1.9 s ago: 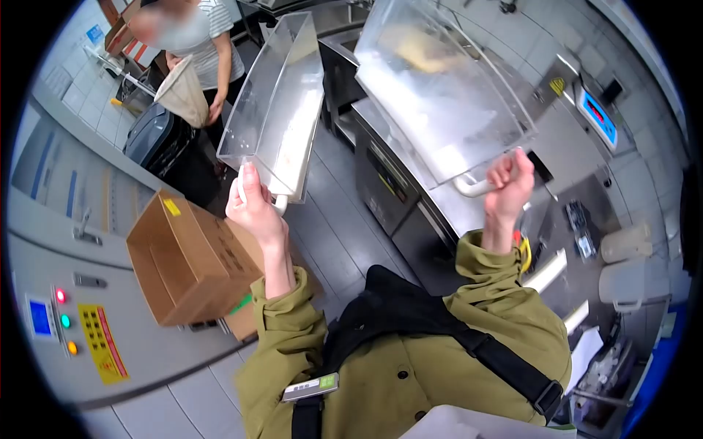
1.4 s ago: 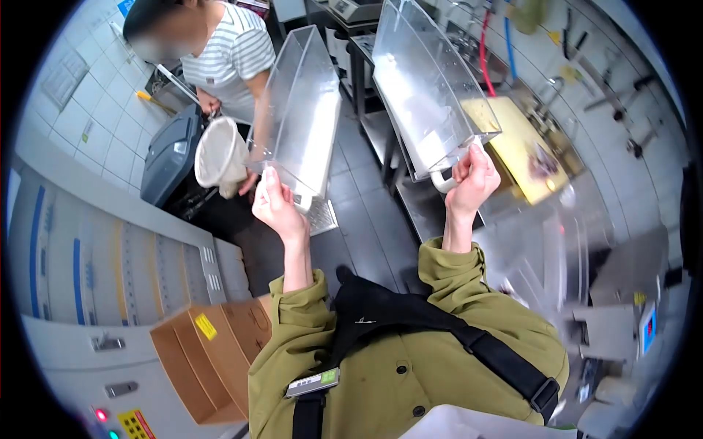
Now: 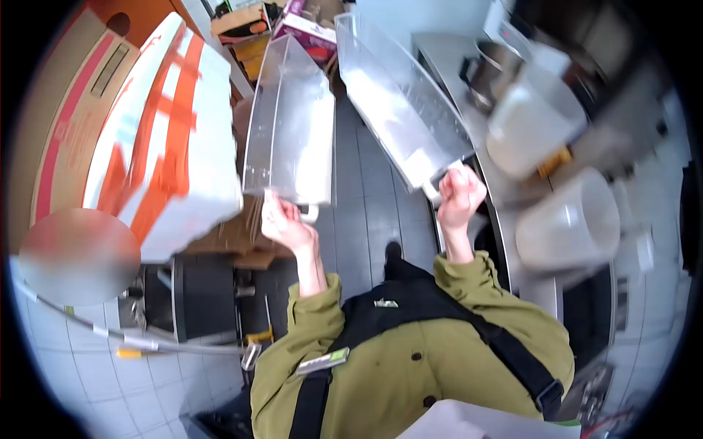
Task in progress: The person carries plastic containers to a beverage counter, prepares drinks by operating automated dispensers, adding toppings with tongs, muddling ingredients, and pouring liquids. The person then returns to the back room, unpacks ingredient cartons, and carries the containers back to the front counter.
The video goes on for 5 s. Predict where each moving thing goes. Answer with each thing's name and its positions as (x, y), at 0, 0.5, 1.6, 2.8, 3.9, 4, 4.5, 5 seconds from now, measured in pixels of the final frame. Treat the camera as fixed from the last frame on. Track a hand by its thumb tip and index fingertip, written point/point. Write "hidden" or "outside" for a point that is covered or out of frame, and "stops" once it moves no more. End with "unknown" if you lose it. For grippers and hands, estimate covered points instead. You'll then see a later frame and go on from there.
clear plastic container with white handle: (291, 126) (250, 24) (143, 71) (82, 164) (61, 275) (61, 289) (71, 359) (92, 413)
clear plastic container with white handle: (401, 108) (294, 6) (164, 45) (80, 161) (60, 280) (61, 293) (66, 350) (87, 408)
left hand: (269, 199)/(285, 215) (247, 43)/(255, 47) (146, 76)/(151, 74) (87, 156)/(89, 153) (63, 263)/(64, 260) (63, 278)/(64, 274) (70, 353)/(71, 348) (89, 404)/(88, 401)
right hand: (455, 171)/(453, 188) (328, 15)/(329, 23) (179, 38)/(181, 39) (86, 149)/(88, 149) (62, 270)/(64, 269) (62, 282)/(64, 282) (66, 340)/(67, 340) (83, 397)/(84, 396)

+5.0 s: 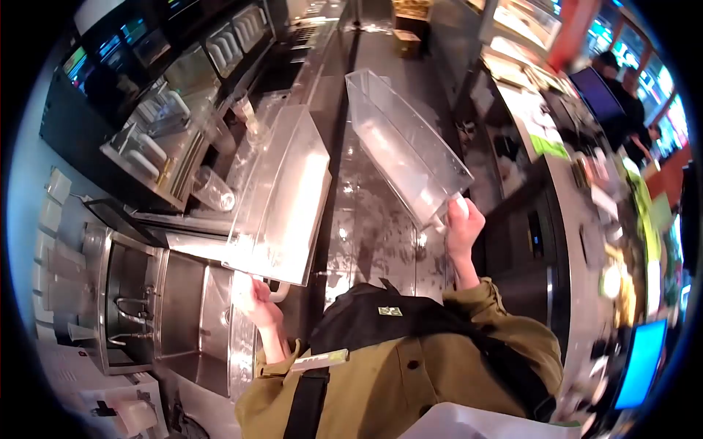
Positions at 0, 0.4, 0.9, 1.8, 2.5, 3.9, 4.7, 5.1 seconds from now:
clear plastic container with white handle: (280, 198) (294, 102) (282, 54) (272, 28) (270, 26) (187, 107) (164, 123) (163, 132)
clear plastic container with white handle: (406, 148) (367, 52) (310, 42) (269, 41) (269, 39) (233, 46) (224, 53) (211, 64)
left hand: (242, 277)/(254, 295) (292, 129)/(307, 139) (300, 56)/(297, 62) (278, 34)/(287, 33) (276, 30)/(283, 29) (200, 113)/(195, 119) (163, 117)/(165, 131) (156, 118)/(156, 136)
right hand: (451, 203)/(451, 214) (411, 64)/(414, 69) (346, 35)/(347, 37) (297, 28)/(297, 30) (296, 26)/(297, 28) (252, 31)/(254, 35) (234, 38)/(237, 43) (202, 54)/(208, 58)

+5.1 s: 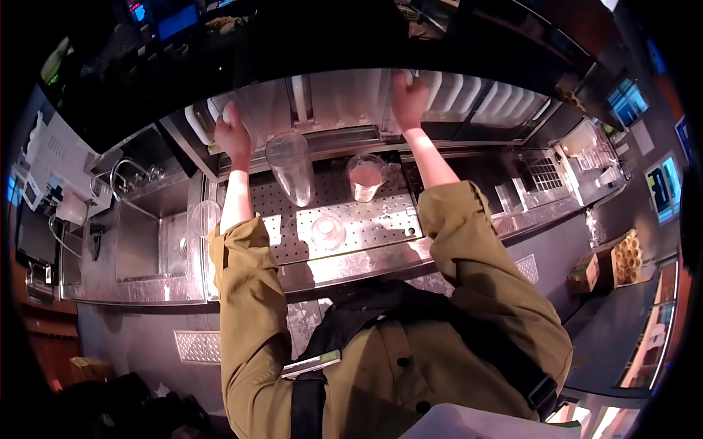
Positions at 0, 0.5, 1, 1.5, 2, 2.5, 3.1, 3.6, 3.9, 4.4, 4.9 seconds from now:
clear plastic container with white handle: (393, 101) (373, 103) (372, 103) (378, 92) stops
clear plastic cup with pink drink: (366, 179) (366, 179) (366, 179) (366, 179) (366, 179) (364, 179) (377, 192) (369, 191) (384, 194) stops
metal ice scoop: hidden hidden hidden hidden hidden hidden hidden (435, 170) (409, 158) (401, 156) (401, 157)
left hand: (234, 103)/(230, 115) (240, 99)/(233, 103) (233, 110)/(226, 120) (241, 90)/(237, 89) (328, 207)/(317, 202) (379, 188)/(339, 192) (392, 216)/(350, 213) (389, 202)/(343, 214) (401, 199)/(353, 205) (400, 193)/(351, 201) (395, 189)/(353, 202)
right hand: (396, 74)/(402, 87) (377, 77)/(381, 86) (371, 77)/(383, 80) (474, 187)/(475, 183) (423, 227)/(423, 226) (458, 189)/(456, 189) (422, 200)/(424, 204) (453, 163)/(456, 168) (428, 144)/(432, 149) (418, 137)/(419, 136) (416, 136)/(422, 137)

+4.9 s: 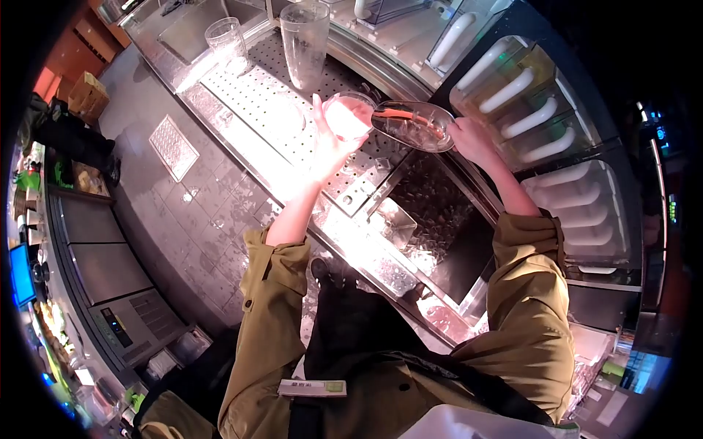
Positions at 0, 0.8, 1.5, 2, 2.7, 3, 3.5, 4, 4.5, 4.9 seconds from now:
clear plastic cup with pink drink: (348, 119) (145, 190) (35, 247) hidden hidden hidden hidden hidden hidden hidden
white paper cup with logo: hidden hidden hidden hidden (557, 415) (557, 415) (557, 415) (563, 410) (570, 405) (578, 377)
left hand: (368, 139)/(309, 98) (184, 193)/(120, 193) (42, 237)/(35, 267) (41, 223)/(35, 236) (93, 156)/(95, 153) (254, 301)/(280, 285) (524, 419)/(509, 420) (553, 404)/(563, 396) (564, 416)/(583, 394) (585, 376)/(598, 353)
right hand: (450, 123)/(458, 135) (405, 215)/(408, 211) (199, 137)/(209, 126) (251, 164)/(267, 158) (158, 183)/(167, 176) (251, 331)/(268, 330) (483, 415)/(482, 417) (560, 395)/(557, 408) (557, 406)/(570, 404) (589, 406)/(600, 406)

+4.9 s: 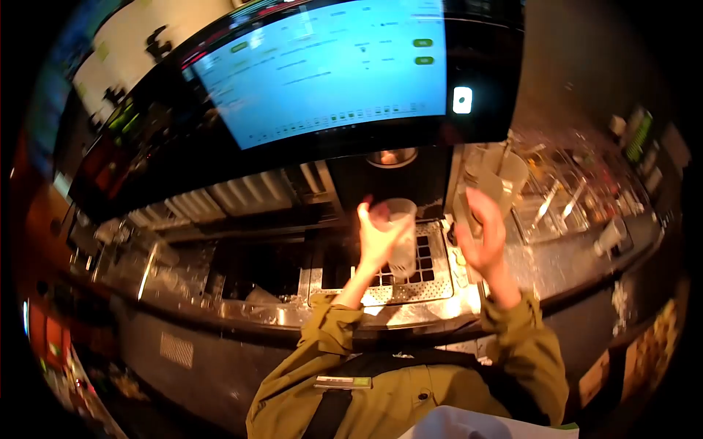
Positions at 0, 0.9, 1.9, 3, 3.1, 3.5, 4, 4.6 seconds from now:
white paper cup with logo: (400, 235) (395, 185) stops
left hand: (411, 221)/(374, 195) (411, 177)/(381, 144) stops
right hand: (455, 226)/(471, 199) (466, 231)/(472, 229) (420, 304)/(427, 294) stops

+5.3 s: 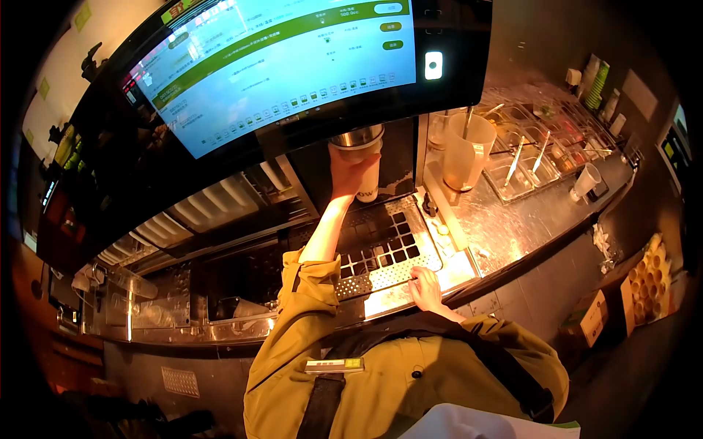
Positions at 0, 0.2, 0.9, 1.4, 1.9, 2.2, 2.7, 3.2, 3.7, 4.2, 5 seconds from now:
white paper cup with logo: (364, 167) (363, 166) (364, 167) (355, 179) (353, 187) (359, 165) (365, 185) (361, 168) (362, 169) (360, 171) (355, 172)
left hand: (378, 158)/(346, 130) (378, 158)/(346, 129) (378, 158)/(345, 132) (371, 175)/(325, 150) (366, 178)/(326, 155) (377, 154)/(340, 130) (374, 147)/(338, 127) (378, 147)/(344, 127) (379, 149)/(346, 130) (376, 154)/(342, 130) (374, 151)/(339, 133)

